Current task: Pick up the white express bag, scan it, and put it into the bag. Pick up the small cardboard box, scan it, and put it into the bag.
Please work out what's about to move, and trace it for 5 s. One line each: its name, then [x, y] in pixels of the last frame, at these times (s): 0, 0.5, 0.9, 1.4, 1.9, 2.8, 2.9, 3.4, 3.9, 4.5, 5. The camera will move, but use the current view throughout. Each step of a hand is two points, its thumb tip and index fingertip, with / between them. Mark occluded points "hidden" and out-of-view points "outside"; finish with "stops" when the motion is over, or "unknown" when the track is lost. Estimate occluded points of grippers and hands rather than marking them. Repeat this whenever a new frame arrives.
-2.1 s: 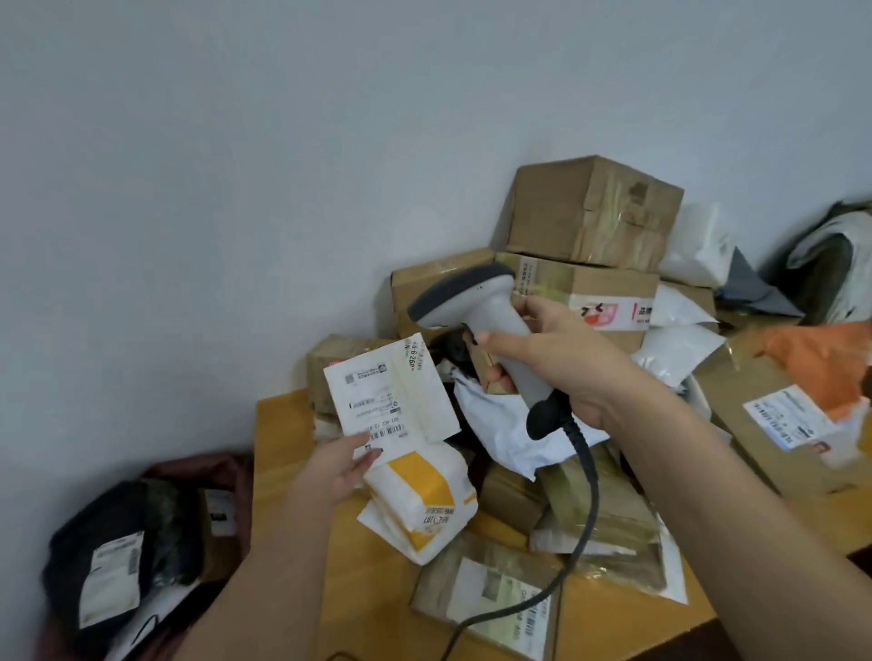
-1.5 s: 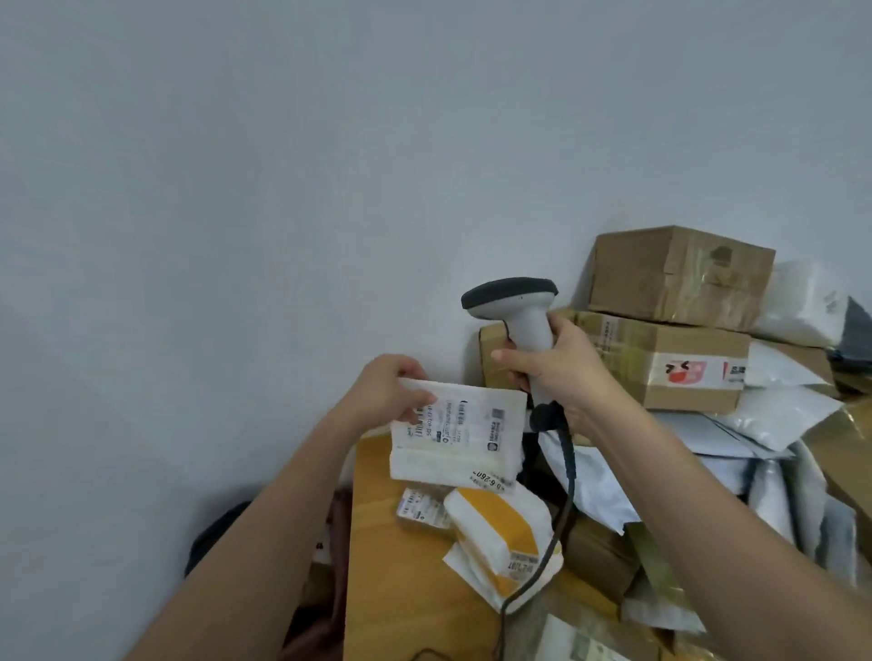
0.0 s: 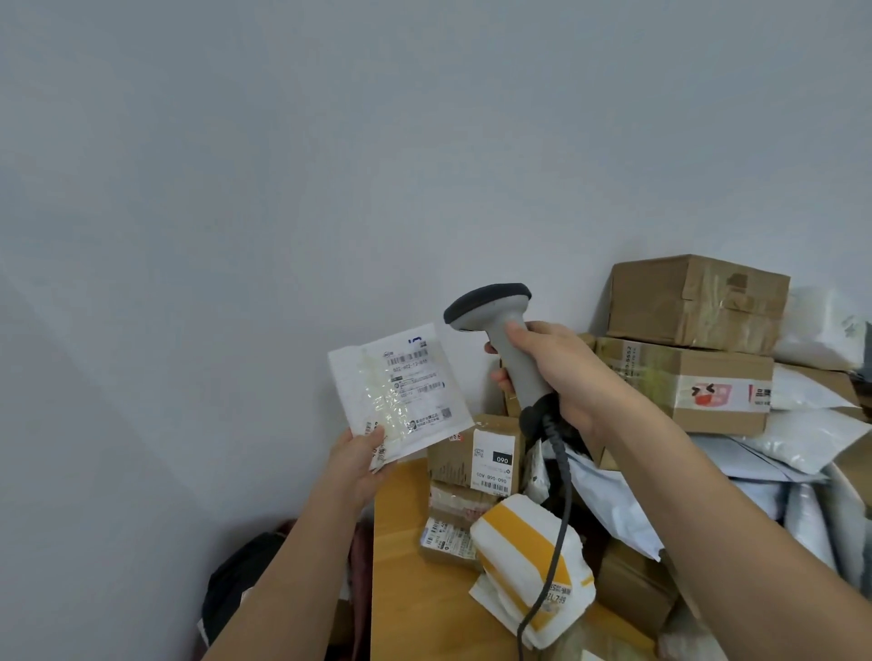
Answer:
gray corded barcode scanner: [505, 337] [487, 329] [517, 321] [558, 326] [544, 339] [338, 435] [339, 443] [370, 462] [395, 425] [521, 390] [536, 393]
flat white express bag: [399, 391] [374, 413] [375, 424] [400, 436] [397, 454] [256, 563] [244, 572] [317, 553] [307, 540] [335, 552] [335, 552]
left hand: [386, 433]/[380, 424] [366, 451]/[361, 443] [366, 461]/[360, 456] [386, 469]/[379, 464] [383, 491]/[380, 486] unknown
right hand: [504, 323]/[492, 341] [487, 310]/[475, 339] [515, 304]/[501, 330] [558, 307]/[542, 338] [542, 324]/[527, 350] [335, 424]/[335, 446] [336, 432]/[337, 452] [365, 453]/[369, 471] [392, 417]/[390, 432] [521, 381]/[513, 399] [534, 384]/[526, 399]

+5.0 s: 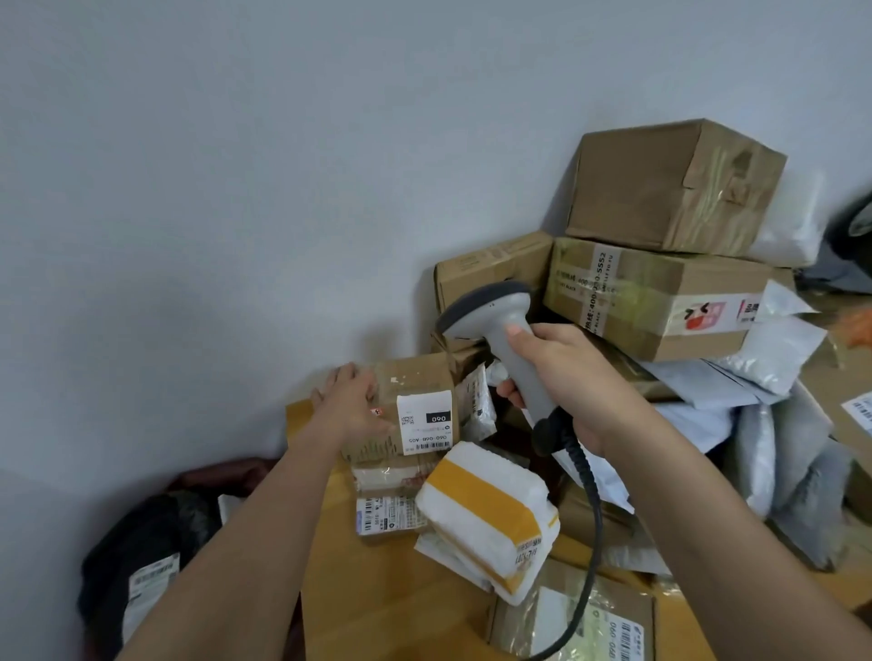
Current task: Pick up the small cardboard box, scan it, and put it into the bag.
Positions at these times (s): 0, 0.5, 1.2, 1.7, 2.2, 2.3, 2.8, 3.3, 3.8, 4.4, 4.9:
gray corded barcode scanner: [507, 335] [492, 341] [485, 290] [491, 275] [534, 244] [532, 239] [433, 234] [388, 190] [370, 212] [143, 407] [225, 440]
small cardboard box with 060 label: [402, 408] [393, 426] [348, 319] [338, 269] [386, 267] [388, 275] [322, 313] [272, 327] [224, 363] [44, 603] [165, 551]
left hand: [390, 430]/[368, 402] [389, 440]/[363, 414] [317, 331]/[346, 332] [337, 293]/[357, 292] [294, 301]/[305, 286] [300, 326]/[316, 306] [290, 358]/[288, 351] [259, 364]/[250, 364] [197, 384]/[198, 396] [32, 603]/[55, 626] [174, 560]/[151, 599]
right hand: [505, 324]/[492, 344] [492, 330]/[482, 351] [434, 303]/[460, 292] [421, 267]/[494, 257] [470, 249]/[523, 222] [473, 249]/[518, 220] [435, 209]/[410, 246] [382, 138]/[357, 212] [364, 171]/[346, 256] [119, 404]/[141, 437] [199, 476]/[213, 466]

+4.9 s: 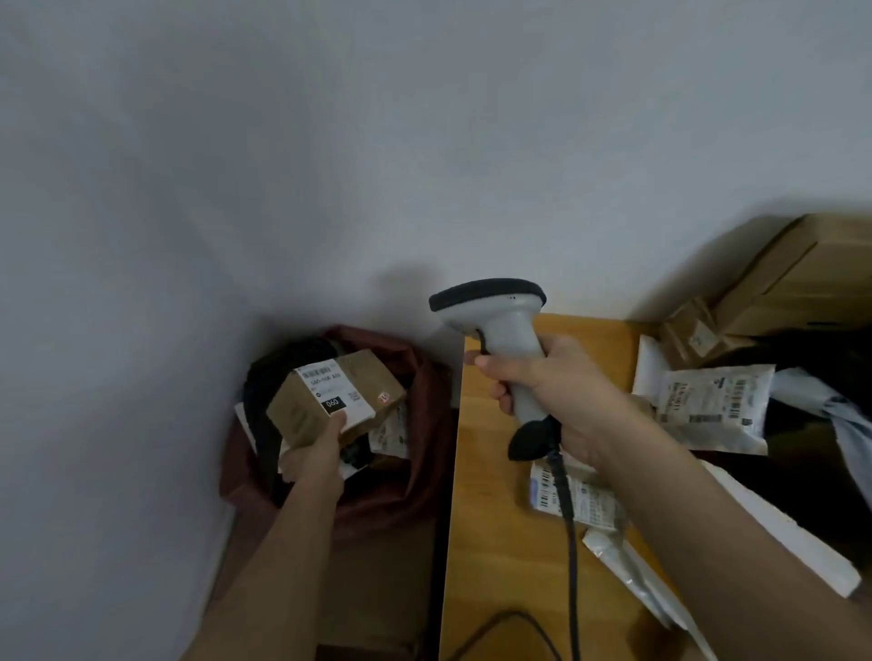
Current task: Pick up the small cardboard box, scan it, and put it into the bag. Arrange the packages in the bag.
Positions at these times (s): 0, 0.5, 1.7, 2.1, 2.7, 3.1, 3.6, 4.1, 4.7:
gray corded barcode scanner: [507, 333] [479, 401] [428, 468] [426, 482] [435, 481] [436, 474] [425, 469] [427, 463] [428, 476]
small cardboard box with 060 label: [337, 398] [335, 412] [336, 431] [335, 435] [335, 439] [337, 441] [333, 453] [349, 487] [356, 470]
left hand: [347, 412]/[310, 433] [341, 437]/[287, 449] [311, 466]/[308, 406] [305, 477]/[303, 413] [304, 485]/[296, 419] [305, 487]/[297, 424] [301, 504]/[298, 435] [304, 532]/[322, 461] [329, 518]/[324, 454]
right hand: [472, 362]/[477, 355] [447, 425]/[460, 402] [393, 484]/[422, 465] [394, 494]/[422, 484] [410, 484]/[448, 481] [404, 481]/[450, 478] [393, 489]/[426, 463] [398, 487]/[422, 461] [397, 492]/[420, 470]

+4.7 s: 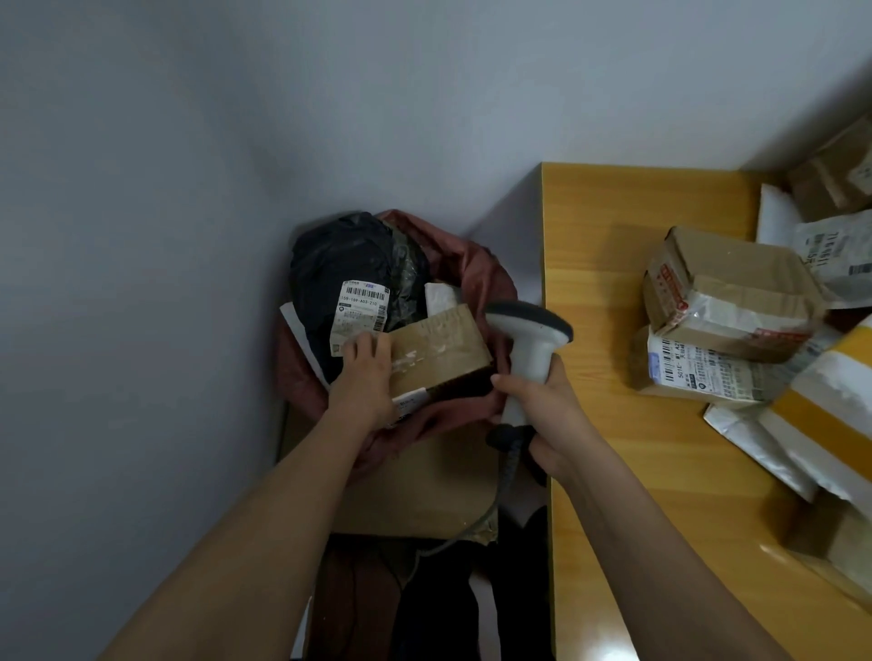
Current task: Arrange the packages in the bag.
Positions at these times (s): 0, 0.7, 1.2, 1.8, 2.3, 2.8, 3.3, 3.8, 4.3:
gray corded barcode scanner: [526, 354] [547, 327] [570, 328] [589, 319] [581, 307] [613, 214] [698, 88] outside [697, 97]
flat white express bag: [440, 300] [440, 300] [440, 300] [438, 336] hidden hidden hidden hidden hidden
small cardboard box with 060 label: [429, 358] [432, 387] [439, 378] [451, 398] [439, 414] [451, 369] [438, 335] [433, 276] [440, 336]
red woven sack: [395, 343] [406, 362] [402, 369] [404, 405] [402, 447] [383, 399] [364, 328] [370, 265] [395, 308]
left hand: [401, 412]/[386, 344] [314, 389]/[279, 404] [301, 383]/[308, 378] [275, 396]/[296, 388] [292, 381]/[307, 392] [189, 309]/[242, 313] [99, 200]/[117, 171] [88, 80]/[90, 54] [143, 147]/[158, 141]
right hand: [491, 375]/[514, 350] [516, 356]/[538, 325] [527, 351]/[560, 326] [548, 343]/[573, 313] [536, 328]/[557, 312] [565, 241]/[598, 218] [610, 130]/[660, 103] outside [613, 106]/[613, 134]

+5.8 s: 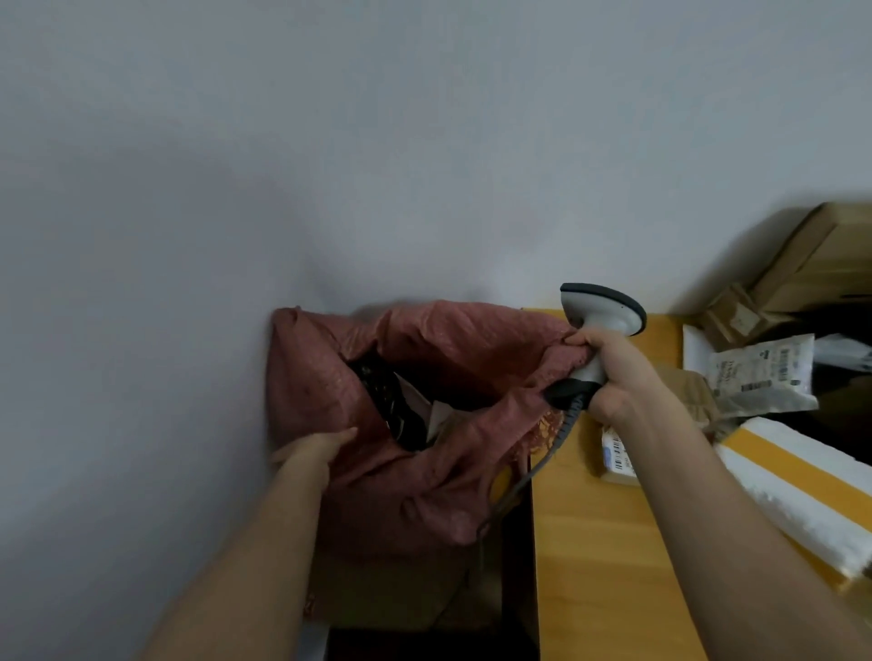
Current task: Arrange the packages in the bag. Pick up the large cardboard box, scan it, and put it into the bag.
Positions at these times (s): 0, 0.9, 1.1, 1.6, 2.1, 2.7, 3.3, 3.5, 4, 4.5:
gray corded barcode scanner: [598, 327] [595, 321] [610, 357] [641, 369] [635, 380] [614, 449] outside outside outside outside
red woven sack: [416, 425] [411, 389] [415, 421] [438, 425] [431, 428] [409, 465] [481, 371] stops
left hand: [363, 429]/[335, 450] [276, 383]/[295, 387] [280, 477]/[280, 483] [331, 470]/[349, 419] [394, 490]/[393, 444] [363, 571]/[362, 545] [597, 558]/[580, 544] [765, 557]/[746, 551] outside outside
right hand: [557, 348]/[554, 344] [556, 336]/[554, 332] [564, 368]/[568, 370] [597, 371]/[615, 383] [602, 384]/[604, 387] [586, 444]/[583, 448] outside outside outside outside

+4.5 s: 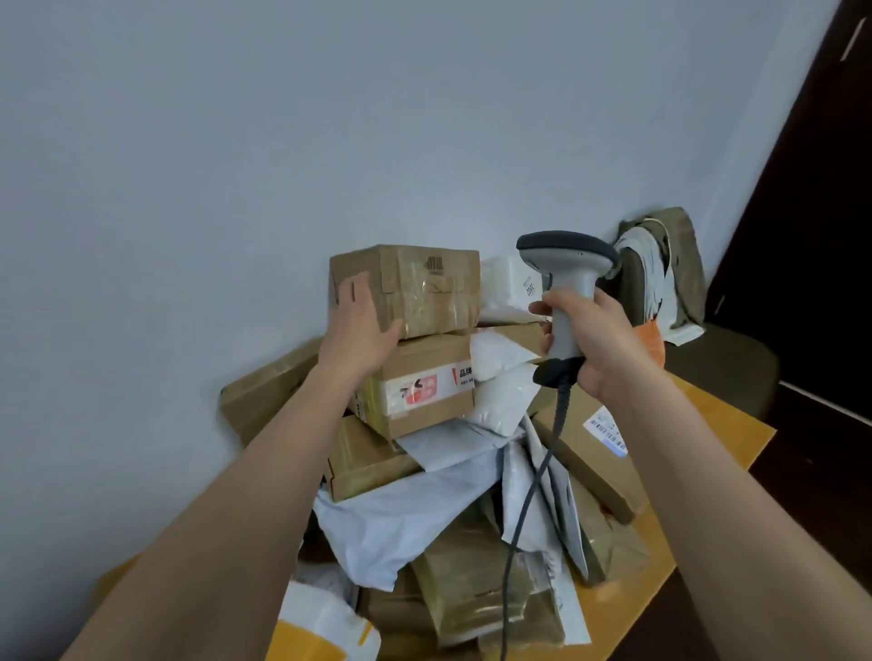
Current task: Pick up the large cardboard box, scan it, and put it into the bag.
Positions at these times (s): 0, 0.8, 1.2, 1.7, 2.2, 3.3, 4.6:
gray corded barcode scanner: [568, 285] [524, 249] [507, 258] [533, 210] [481, 199] [455, 198] [451, 182]
large taped cardboard box with 010 label: [406, 292] [427, 291] [425, 290] [397, 216] [331, 195] [339, 240] [363, 259]
left hand: [401, 319]/[363, 267] [408, 344]/[418, 240] [404, 342]/[423, 246] [415, 289]/[360, 184] [344, 224]/[225, 171] [304, 247]/[319, 282] [367, 292]/[335, 302]
right hand: [544, 295]/[548, 292] [508, 261]/[513, 258] [490, 271]/[499, 266] [508, 224]/[519, 213] [458, 216]/[465, 203] [418, 237]/[443, 186] [450, 169]/[438, 191]

